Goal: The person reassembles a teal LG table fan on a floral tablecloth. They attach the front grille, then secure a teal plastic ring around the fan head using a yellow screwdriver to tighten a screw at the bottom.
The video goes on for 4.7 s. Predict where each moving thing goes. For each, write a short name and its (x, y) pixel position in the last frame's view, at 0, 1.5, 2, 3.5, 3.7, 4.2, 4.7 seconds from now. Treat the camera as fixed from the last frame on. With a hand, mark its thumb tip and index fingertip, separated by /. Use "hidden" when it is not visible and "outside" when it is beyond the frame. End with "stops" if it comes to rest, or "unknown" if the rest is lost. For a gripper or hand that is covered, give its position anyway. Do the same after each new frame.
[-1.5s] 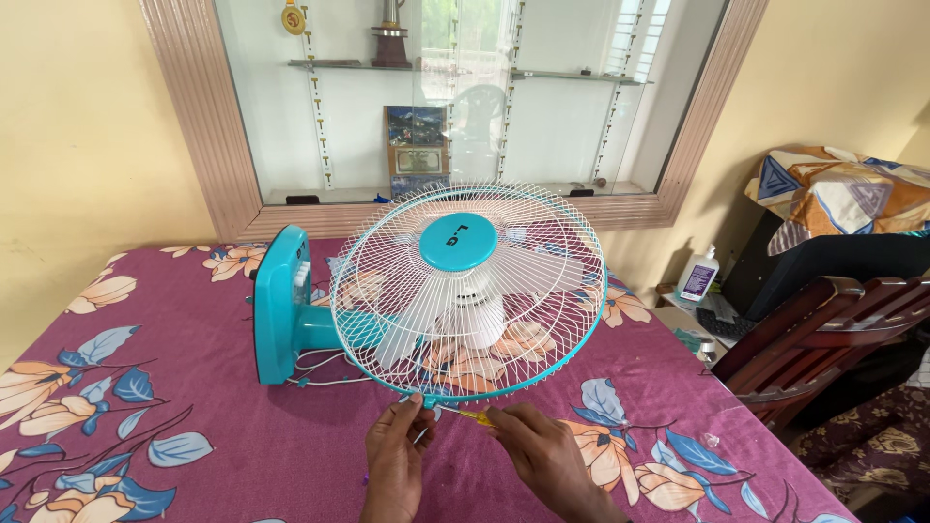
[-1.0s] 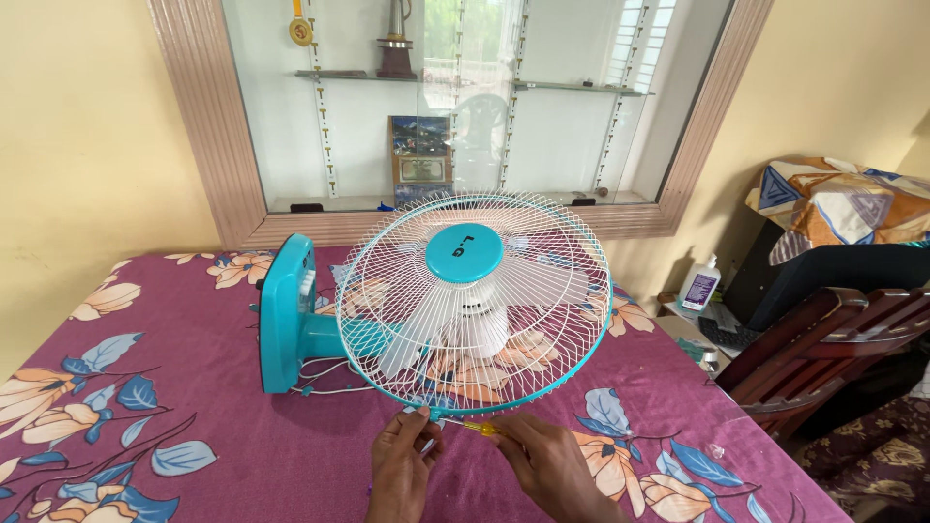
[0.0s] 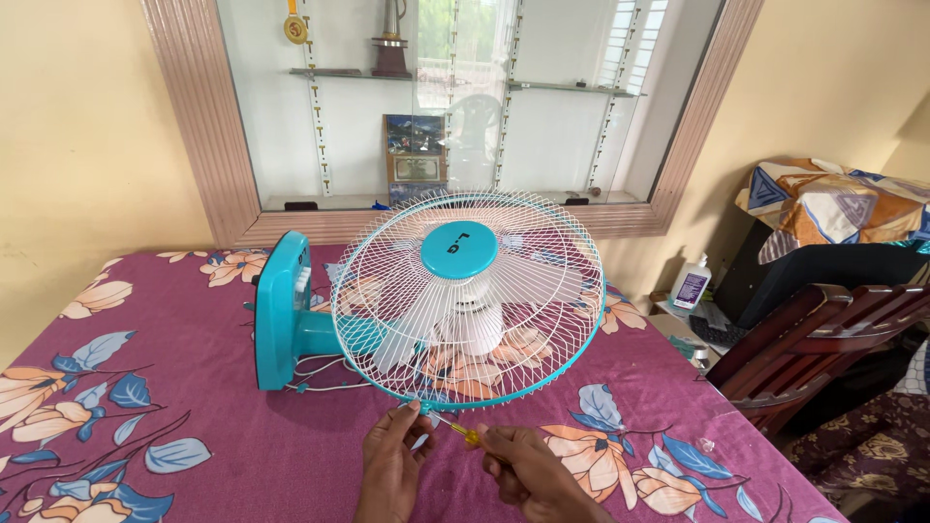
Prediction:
yellow screwdriver: (471, 437) (484, 419) (487, 419) (501, 420) (495, 422) stops
right hand: (487, 430)/(476, 449) (491, 433)/(488, 413) (492, 423)/(489, 412) (510, 437)/(507, 415) (504, 434)/(502, 414) (502, 433)/(497, 411) (495, 431)/(492, 413)

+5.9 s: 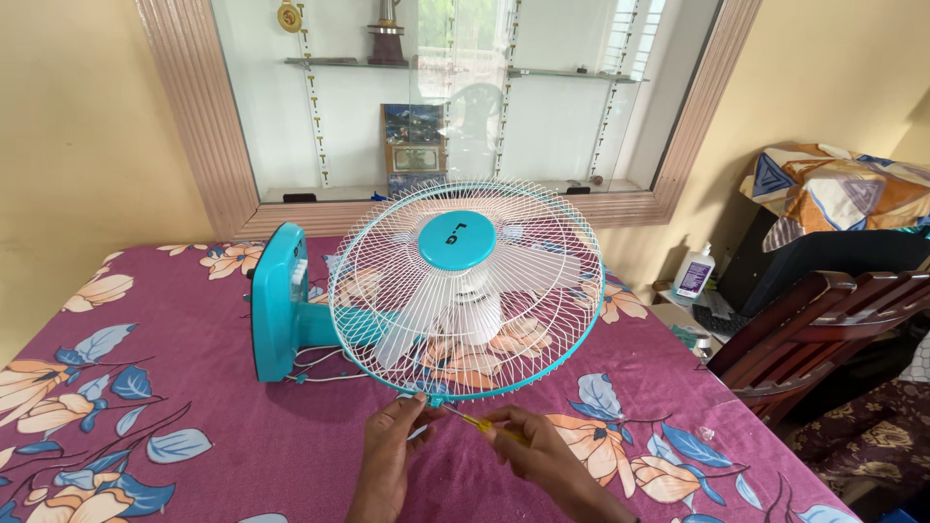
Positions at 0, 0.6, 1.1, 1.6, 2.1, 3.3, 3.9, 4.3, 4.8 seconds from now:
yellow screwdriver: (485, 427) (509, 418) (496, 412) (492, 411) (491, 414) (482, 425) (490, 416) (482, 412) (479, 414)
left hand: (423, 398)/(432, 412) (426, 397)/(435, 412) (424, 395)/(433, 411) (424, 395)/(433, 409) (423, 394)/(438, 409) (421, 395)/(441, 411) (416, 392)/(423, 404) (416, 391)/(422, 404) (412, 392)/(403, 387)
right hand: (493, 435)/(481, 429) (519, 433)/(515, 414) (509, 429)/(501, 404) (504, 427)/(497, 402) (502, 429)/(493, 404) (496, 419)/(482, 443) (498, 431)/(493, 407) (490, 426)/(484, 402) (485, 426)/(486, 407)

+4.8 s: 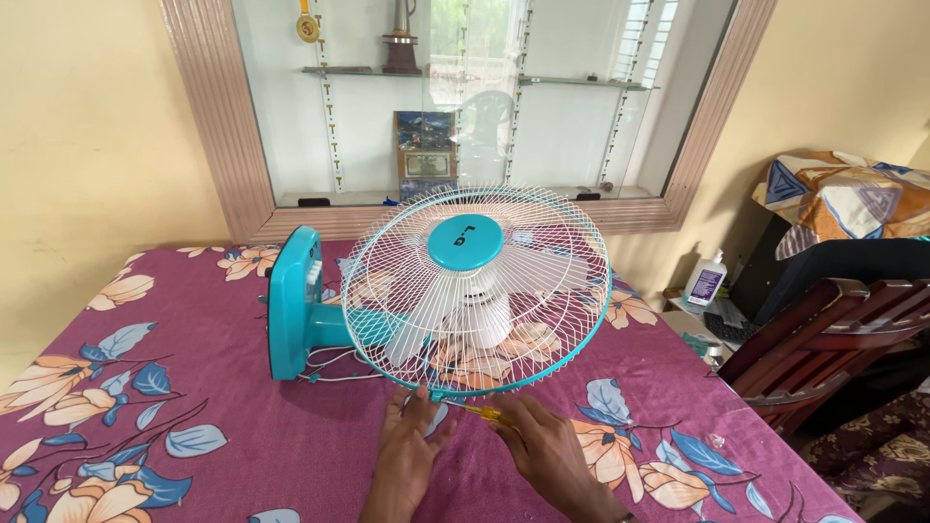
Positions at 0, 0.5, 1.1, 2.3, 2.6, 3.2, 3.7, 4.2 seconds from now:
right hand: (494, 426)/(495, 407) (490, 430)/(494, 420) (488, 428)/(490, 425) (501, 433)/(504, 418) (494, 429)/(495, 414) (487, 421)/(487, 407) (491, 420)/(488, 432) (503, 423)/(499, 435)

